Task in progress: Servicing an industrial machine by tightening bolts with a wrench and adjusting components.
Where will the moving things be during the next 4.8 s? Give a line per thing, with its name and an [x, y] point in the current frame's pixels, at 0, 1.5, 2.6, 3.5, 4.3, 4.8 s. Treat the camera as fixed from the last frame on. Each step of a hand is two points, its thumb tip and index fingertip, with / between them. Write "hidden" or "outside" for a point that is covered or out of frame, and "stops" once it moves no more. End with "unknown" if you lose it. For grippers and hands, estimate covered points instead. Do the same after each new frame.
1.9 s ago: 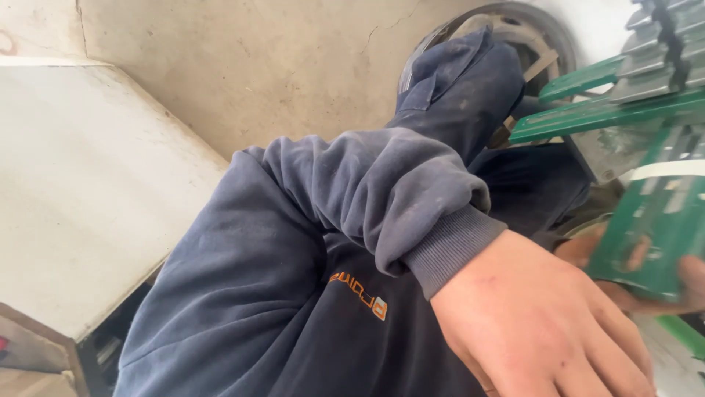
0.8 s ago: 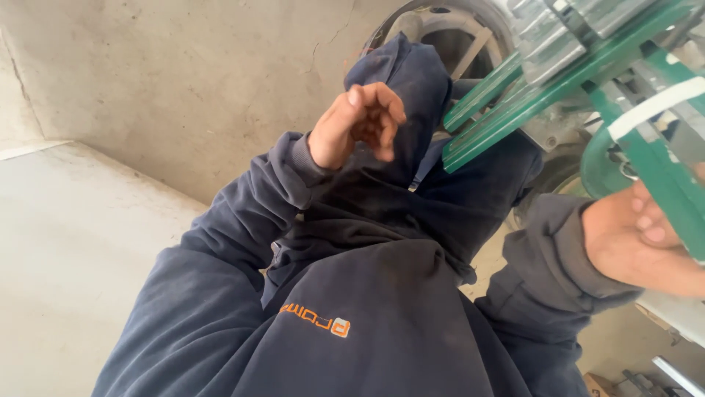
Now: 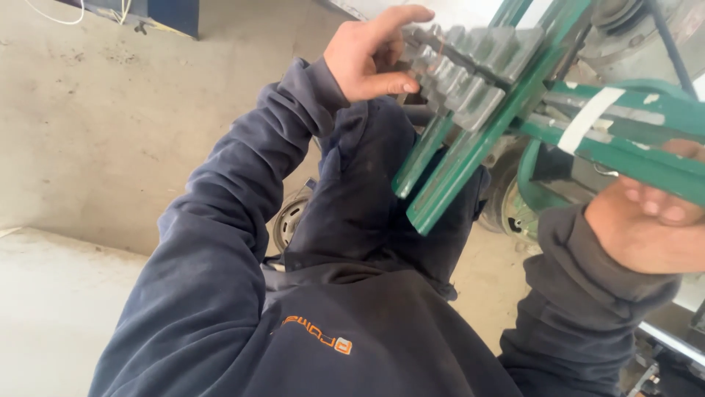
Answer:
green slotted arm with white tape: [611, 127] [620, 146] [612, 149] [597, 146] [491, 189] [451, 182]
stepped metal coil former on green bracket: [496, 88] [494, 84] [498, 87] [499, 79] [516, 91] [484, 99]
steel wrench: hidden hidden hidden hidden [477, 300] [444, 248]
left hand: [414, 90]/[420, 11] [400, 88]/[411, 11] [411, 64]/[432, 21] [388, 24]/[396, 3] [441, 4]/outside [442, 14]/outside
right hand: outside/[657, 229] outside/[675, 249] outside/[656, 249] [694, 275]/[616, 239] [448, 271]/[463, 251] [431, 248]/[425, 235]

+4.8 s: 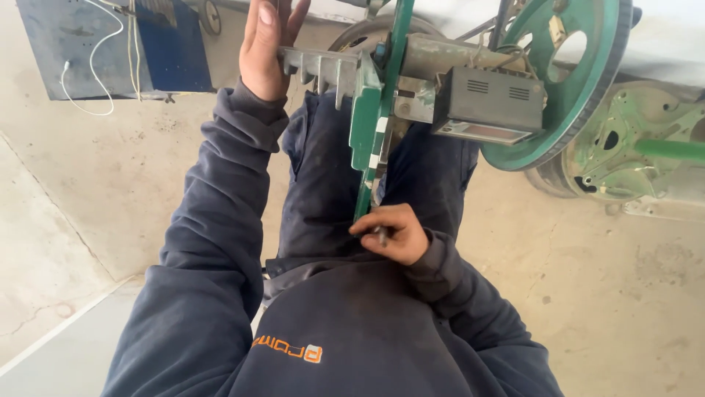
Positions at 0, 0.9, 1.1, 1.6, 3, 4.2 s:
green slotted arm with white tape: [372, 165] [360, 185] [356, 186] [358, 162] [363, 166] [392, 165]
stepped metal coil former on green bracket: [355, 75] [350, 71] [347, 72] [351, 68] [350, 65] [374, 79]
steel wrench: [382, 235] [391, 170] [385, 195] [387, 200] hidden hidden
left hand: [263, 17]/outside [273, 21]/outside [273, 19]/outside [277, 17]/outside [260, 1]/outside [310, 23]/outside
right hand: [365, 237]/[360, 226] [394, 144]/[387, 115] [389, 143]/[386, 112] [390, 130]/[377, 126] [382, 106]/[378, 94] [431, 98]/[432, 91]

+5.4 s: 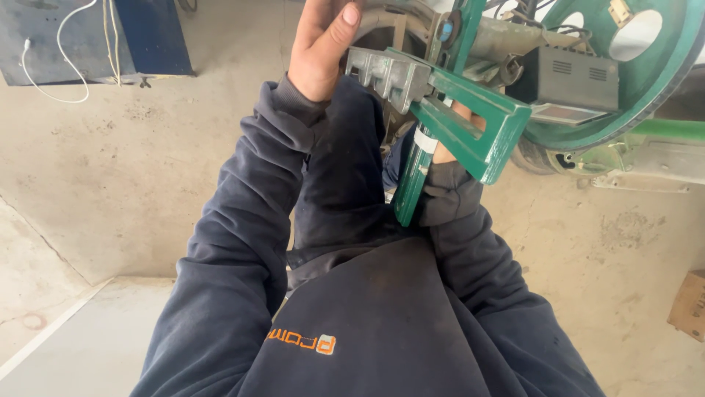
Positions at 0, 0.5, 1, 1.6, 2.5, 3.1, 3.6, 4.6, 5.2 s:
green slotted arm with white tape: [421, 157] [422, 154] [418, 157] [409, 165] [415, 161] [402, 151] [398, 148] [406, 147] [393, 157]
stepped metal coil former on green bracket: [419, 84] [417, 83] [415, 89] [407, 85] [408, 72] [392, 54] [385, 50] [384, 54] [366, 65]
left hand: [350, 16]/outside [345, 23]/outside [348, 28]/outside [336, 20]/outside [332, 10]/outside outside outside outside [314, 19]/outside
right hand: [461, 88]/[466, 77] [453, 90]/[471, 77] [442, 97]/[460, 85] [450, 114]/[456, 89] [445, 108]/[451, 92] [434, 93]/[414, 82] [431, 87]/[419, 52] [445, 150]/[403, 98] [425, 142]/[397, 95]

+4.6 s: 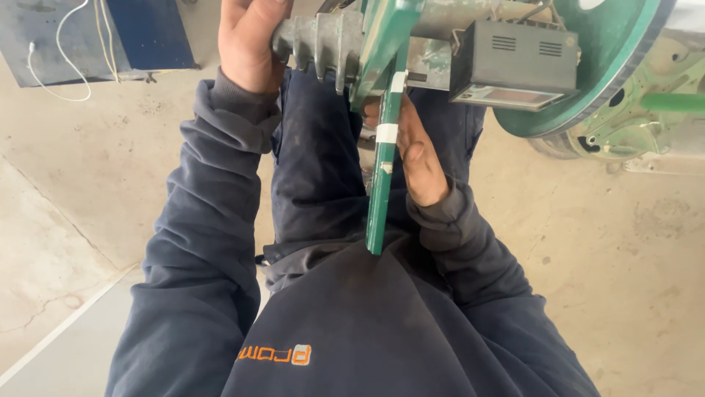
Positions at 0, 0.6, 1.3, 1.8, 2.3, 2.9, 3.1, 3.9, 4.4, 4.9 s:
green slotted arm with white tape: [386, 147] [376, 156] [383, 154] [377, 168] [368, 189] [376, 160] [375, 146] [373, 156] [373, 153] [385, 141]
stepped metal coil former on green bracket: [356, 50] [336, 63] [356, 62] [361, 71] [351, 73] [350, 69] [341, 70] [331, 81] [318, 71] [345, 54]
steel wrench: hidden hidden hidden hidden hidden [395, 132] [391, 145] [392, 132] [389, 143] [406, 94]
left hand: outside [272, 21]/outside [281, 15]/outside [288, 21]/outside [282, 31]/outside [286, 30]/outside [277, 30]/outside [268, 36]/outside [345, 198]/[363, 171] [387, 207]/[388, 180]
right hand: [420, 150]/[384, 94] [404, 141]/[380, 91] [405, 158]/[385, 96] [380, 151]/[384, 148] [375, 151]/[380, 124] [374, 150]/[382, 111] [368, 152]/[380, 109] [391, 130]/[380, 108] [396, 122]/[378, 101] [404, 102]/[400, 86]

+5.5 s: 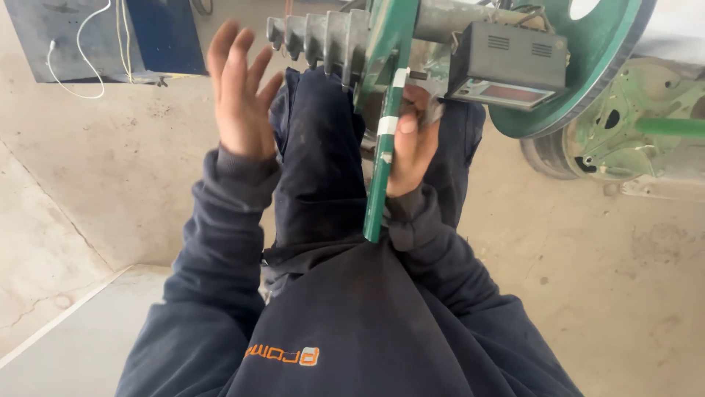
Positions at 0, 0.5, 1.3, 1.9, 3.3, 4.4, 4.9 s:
green slotted arm with white tape: [386, 138] [374, 156] [376, 156] [384, 157] [370, 136] [374, 124] [364, 132]
stepped metal coil former on green bracket: [358, 46] [360, 62] [367, 66] [366, 69] [353, 53] [343, 61] [331, 61]
steel wrench: [430, 114] hidden hidden hidden hidden [382, 125] [395, 122]
left hand: [233, 64]/[226, 29] [281, 27]/outside [297, 36]/outside [297, 41]/outside [291, 32]/outside [375, 187]/[360, 139] [379, 190]/[368, 141]
right hand: [401, 123]/[405, 92] [377, 111]/[404, 79] [381, 102]/[416, 67] [408, 120]/[413, 101] [364, 144]/[374, 106] [357, 132]/[385, 83] [368, 135]/[382, 104]

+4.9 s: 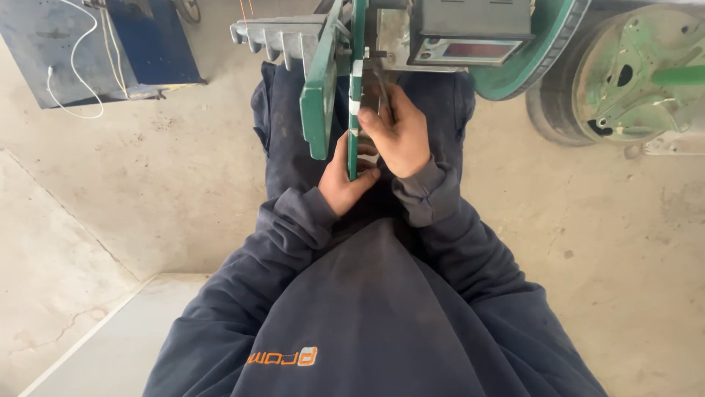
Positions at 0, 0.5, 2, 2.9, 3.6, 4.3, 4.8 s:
stepped metal coil former on green bracket: [314, 46] [315, 49] [327, 53] [324, 58] [326, 56] [317, 60] [325, 60]
steel wrench: [383, 101] [388, 88] [403, 69] [405, 100] [399, 77] [383, 71] [401, 80]
left hand: [377, 174]/[361, 126] [373, 174]/[358, 130] [375, 178]/[373, 154] [372, 178]/[370, 162] [371, 181]/[362, 144] [368, 179]/[358, 138] [372, 181]/[370, 160]
right hand: [357, 117]/[369, 85] [366, 79]/[375, 57] [367, 78]/[381, 50] [372, 94]/[385, 77] [367, 81]/[377, 55] [359, 78]/[368, 47] [364, 87]/[387, 37]

